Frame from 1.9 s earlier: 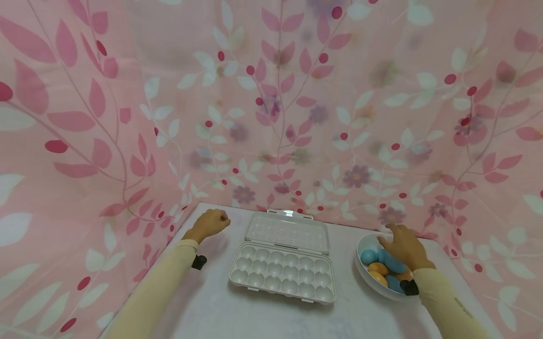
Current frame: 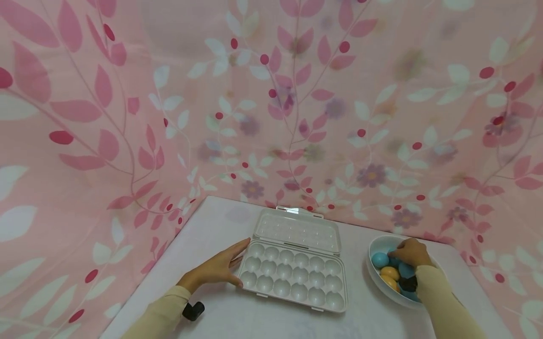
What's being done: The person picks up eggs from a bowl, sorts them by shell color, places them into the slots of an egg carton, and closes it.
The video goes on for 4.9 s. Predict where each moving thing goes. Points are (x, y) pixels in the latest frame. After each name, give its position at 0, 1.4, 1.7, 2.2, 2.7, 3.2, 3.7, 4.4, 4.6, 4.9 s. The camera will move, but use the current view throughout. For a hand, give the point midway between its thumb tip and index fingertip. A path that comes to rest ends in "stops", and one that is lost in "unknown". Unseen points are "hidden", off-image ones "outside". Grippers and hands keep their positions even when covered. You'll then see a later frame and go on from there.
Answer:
blue egg: (395, 259) (349, 247) (340, 254) (335, 262) (333, 265) stops
blue egg: (379, 260) (379, 260) (379, 260) (379, 260) (379, 260) (379, 260) (383, 259) (382, 256) (382, 251) (377, 236)
right hand: (394, 254) (346, 246) (339, 255) (333, 262) (334, 260) (375, 237) (382, 253) (380, 260) (379, 254) (370, 237)

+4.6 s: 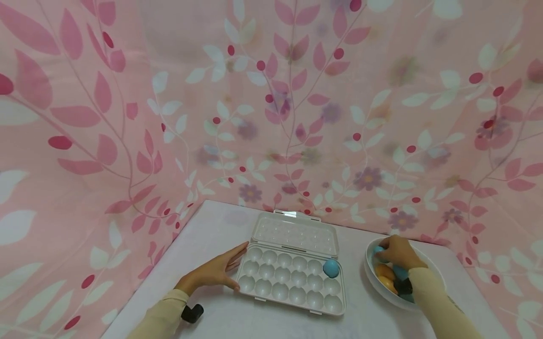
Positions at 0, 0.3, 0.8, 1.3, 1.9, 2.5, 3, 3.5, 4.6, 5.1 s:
blue egg: (379, 252) (373, 238) (343, 244) (326, 254) (315, 262) (314, 264) stops
right hand: (376, 256) (367, 239) (339, 240) (321, 252) (312, 260) (310, 264) (323, 253) (372, 242) (392, 275) (391, 277)

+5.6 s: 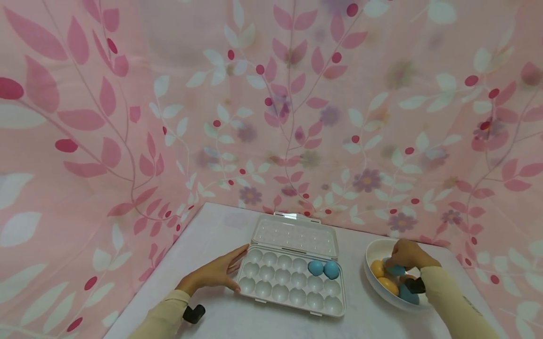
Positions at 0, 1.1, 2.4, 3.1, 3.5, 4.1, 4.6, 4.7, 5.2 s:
blue egg: (395, 267) (347, 236) (310, 256) (301, 263) stops
right hand: (391, 268) (341, 236) (305, 256) (297, 263) (298, 264) (326, 248) (373, 252) (380, 256) (397, 278)

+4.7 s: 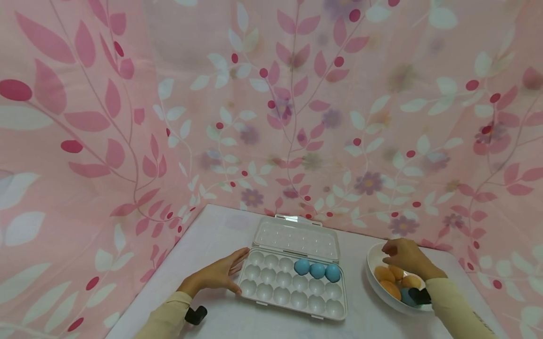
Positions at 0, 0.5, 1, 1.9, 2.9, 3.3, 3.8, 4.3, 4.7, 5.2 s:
blue egg: (410, 297) (410, 297) (413, 298) (402, 276) (337, 248) (316, 252) (301, 254) (291, 260) (287, 262) (286, 262)
right hand: (382, 259) (399, 281) (402, 296) (392, 277) (330, 250) (309, 254) (295, 255) (285, 261) (280, 262) (280, 263)

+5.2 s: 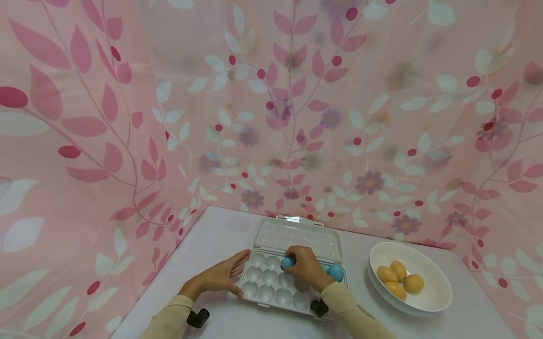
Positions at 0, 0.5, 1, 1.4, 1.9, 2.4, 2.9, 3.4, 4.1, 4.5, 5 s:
orange egg: (398, 269) (398, 269) (398, 269) (398, 269) (398, 269) (398, 269) (403, 275) (403, 275) (400, 259) (388, 246) (363, 244)
right hand: (282, 264) (289, 260) (329, 240) (366, 245) (388, 258) (398, 265) (400, 273) (401, 273) (396, 257) (384, 245) (359, 241)

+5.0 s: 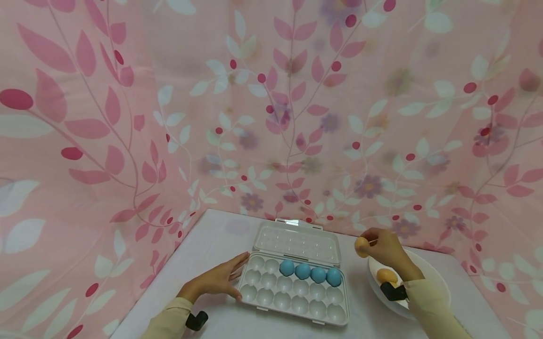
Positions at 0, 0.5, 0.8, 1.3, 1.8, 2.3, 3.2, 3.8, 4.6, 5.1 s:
orange egg: (362, 247) (348, 257) (342, 268) (338, 279) (336, 285) (335, 288) (335, 291) stops
right hand: (358, 244) (345, 256) (339, 267) (334, 279) (333, 284) (332, 286) (333, 289) (340, 272) (377, 252) (383, 263)

